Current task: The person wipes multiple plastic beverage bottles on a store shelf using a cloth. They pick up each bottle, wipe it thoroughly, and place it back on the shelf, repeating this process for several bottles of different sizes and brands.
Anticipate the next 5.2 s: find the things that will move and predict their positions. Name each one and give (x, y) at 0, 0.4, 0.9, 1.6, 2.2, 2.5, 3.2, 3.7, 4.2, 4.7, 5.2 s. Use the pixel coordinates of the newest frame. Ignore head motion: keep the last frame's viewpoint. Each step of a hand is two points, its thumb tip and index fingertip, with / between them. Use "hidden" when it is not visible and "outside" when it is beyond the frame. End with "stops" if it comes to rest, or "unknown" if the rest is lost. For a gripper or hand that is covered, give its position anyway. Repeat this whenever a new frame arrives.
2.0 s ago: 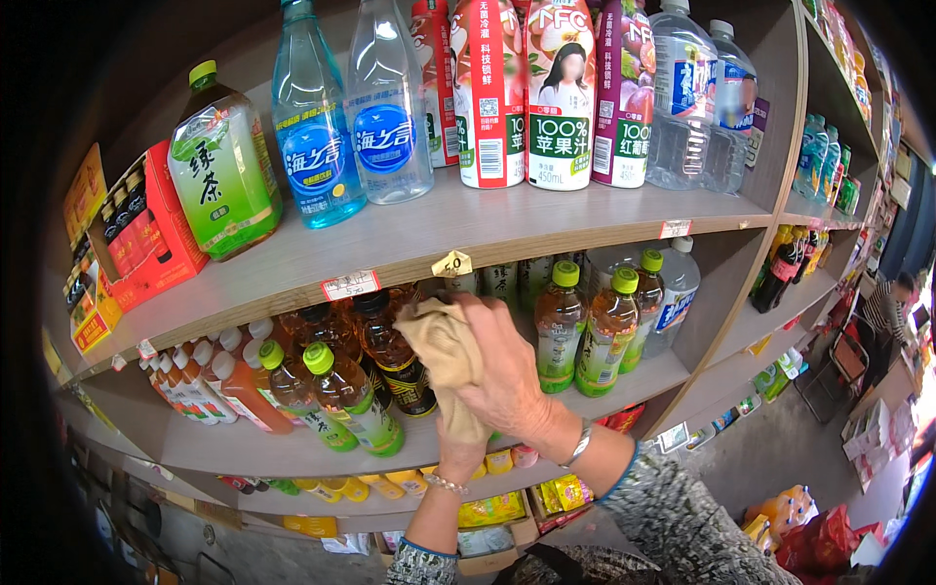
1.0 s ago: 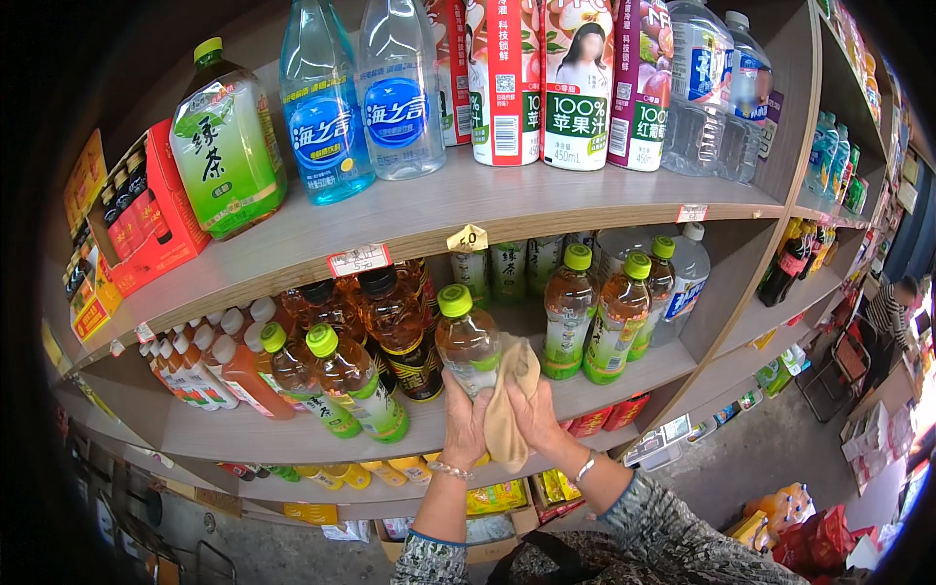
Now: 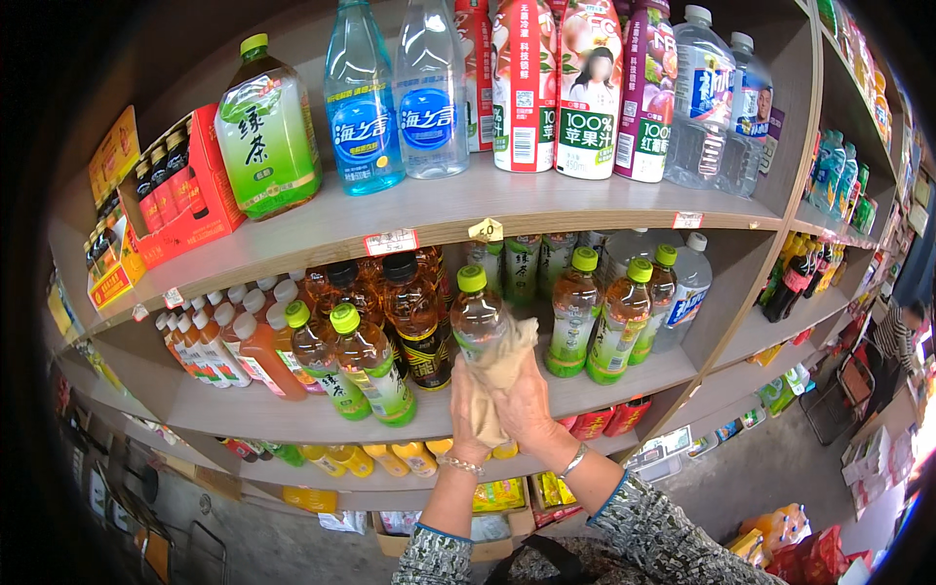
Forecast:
beige cloth: (500, 373) (535, 418) (537, 414) (536, 417) (523, 416) (521, 411) (468, 338) (508, 343) (511, 421) (478, 355) (471, 347)
small green tea bottle with green cap: (481, 322) (494, 337) (392, 493) (288, 375) stops
small green tea bottle with green cap: (487, 259) (487, 259) (487, 259) (487, 259) (487, 281) (481, 284) (473, 322) (466, 361) (452, 379) (426, 393) (430, 391)
left hand: (515, 391)/(475, 351) (512, 389)/(483, 355) (447, 498)/(407, 464) (325, 412)/(295, 401) (493, 284)/(468, 265) (495, 290)/(470, 279) (507, 395)/(464, 353) (503, 392)/(456, 354) (481, 410)/(445, 377) (459, 428)/(428, 402) (462, 428)/(433, 400)
right hand: (483, 381)/(507, 336) (545, 425)/(543, 403) (547, 422)/(547, 402) (544, 426)/(542, 401) (536, 433)/(533, 404) (537, 432)/(530, 406) (477, 357)/(486, 288) (493, 307)/(478, 321) (516, 416)/(516, 382) (477, 348)/(481, 319) (458, 324)/(460, 303)

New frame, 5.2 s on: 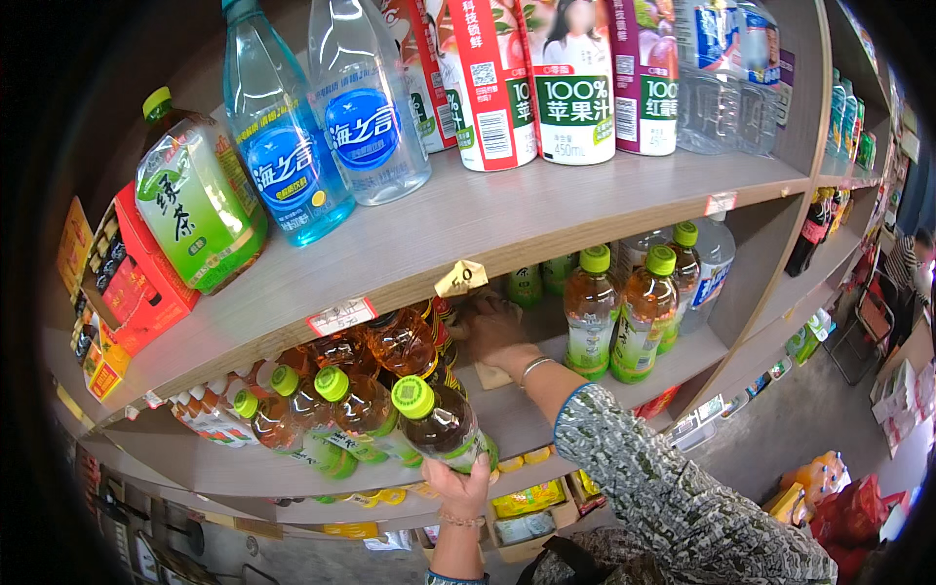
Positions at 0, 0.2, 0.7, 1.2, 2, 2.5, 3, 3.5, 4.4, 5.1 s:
beige cloth: (483, 355) (489, 365) (557, 442) (656, 495) (687, 489) (676, 488) (660, 492) (473, 359) (546, 412) (551, 391)
small green tea bottle with green cap: (445, 427) (444, 419) (468, 402) (483, 297) (480, 290) stops
small green tea bottle with green cap: (524, 285) (524, 285) (524, 285) (524, 285) (524, 285) (516, 300) (508, 315) (503, 331) (494, 364) (488, 355)
left hand: (487, 455)/(451, 429) (483, 447)/(439, 419) (505, 424)/(463, 410) (507, 325)/(469, 324) (493, 299)/(452, 289) (542, 270)/(516, 267) (529, 351)/(493, 336) (532, 399)/(490, 371) (528, 402)/(494, 371) (497, 398)/(472, 371)
right hand: (464, 335)/(463, 311) (480, 376)/(472, 359) (574, 463)/(543, 449) (661, 490)/(654, 463) (687, 490)/(679, 470) (681, 498)/(675, 478) (667, 496)/(663, 463) (483, 362)/(452, 314) (538, 395)/(534, 372) (546, 394)/(561, 327)

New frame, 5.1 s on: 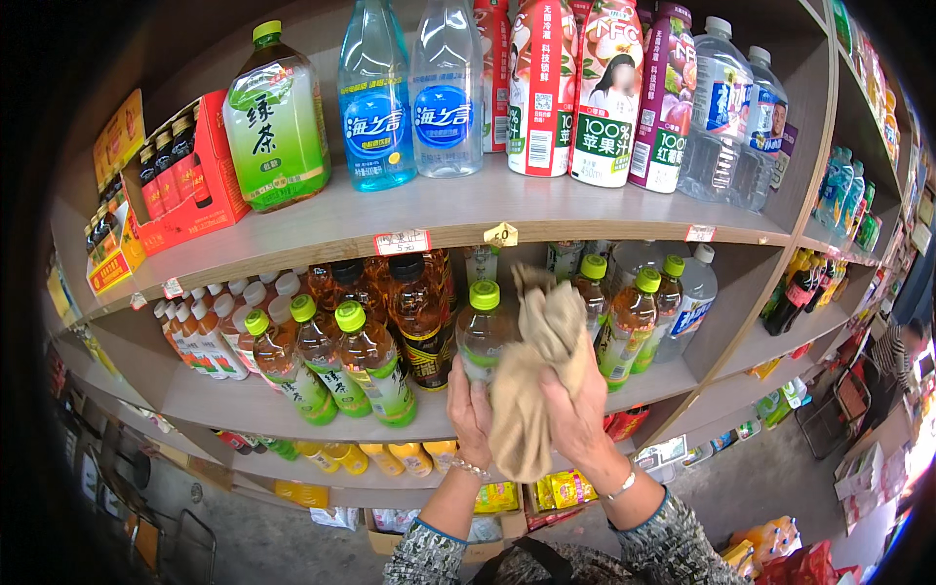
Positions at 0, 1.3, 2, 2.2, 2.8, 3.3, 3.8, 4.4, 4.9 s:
beige cloth: (535, 373) (547, 411) (540, 406) (539, 406) (537, 408) (540, 408) (548, 414) (491, 379) (533, 393)
small green tea bottle with green cap: (484, 336) (490, 320) (505, 283) (506, 282) hidden hidden (523, 277) stops
small green tea bottle with green cap: hidden hidden hidden hidden hidden (531, 280) (501, 335) (452, 385) (476, 379)
left hand: (481, 381)/(463, 354) (507, 368)/(476, 345) (522, 297)/(490, 294) (521, 293)/(493, 292) (540, 235)/(540, 218) (536, 252)/(529, 234) (479, 319)/(476, 286) (424, 404)/(414, 367) (498, 394)/(457, 348)
right hand: (531, 375)/(555, 319) (560, 434)/(560, 406) (562, 435)/(556, 408) (561, 436)/(555, 409) (558, 437)/(553, 410) (559, 435)/(557, 409) (556, 435)/(563, 401) (484, 336)/(482, 345) (534, 409)/(549, 377)

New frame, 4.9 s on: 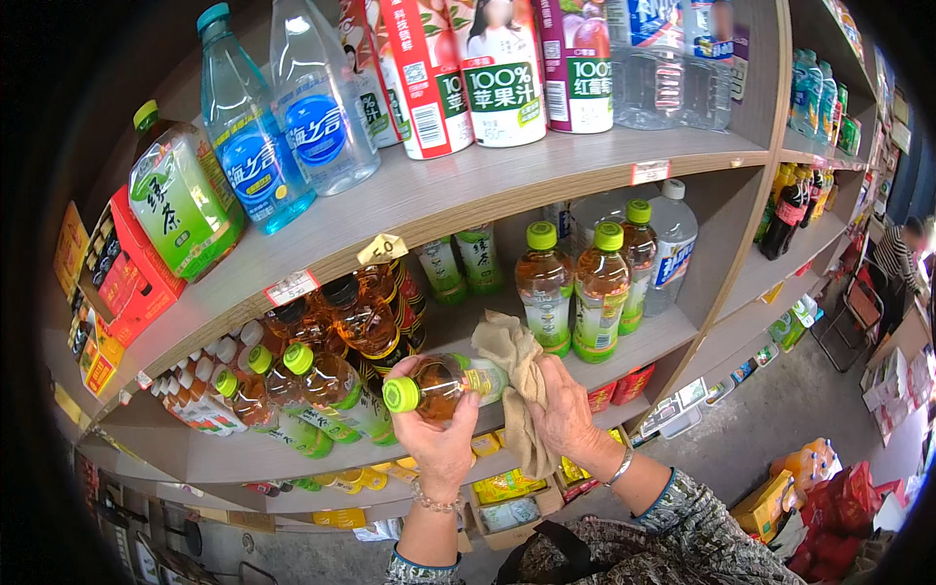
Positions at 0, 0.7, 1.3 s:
beige cloth: (518, 380) (435, 388) (506, 398)
small green tea bottle with green cap: (446, 385) (459, 406) (451, 344)
left hand: (474, 395)/(419, 358) (509, 418)/(462, 369) (475, 345)/(434, 325)
right hand: (523, 397)/(531, 361) (465, 395)/(455, 359) (534, 397)/(529, 376)

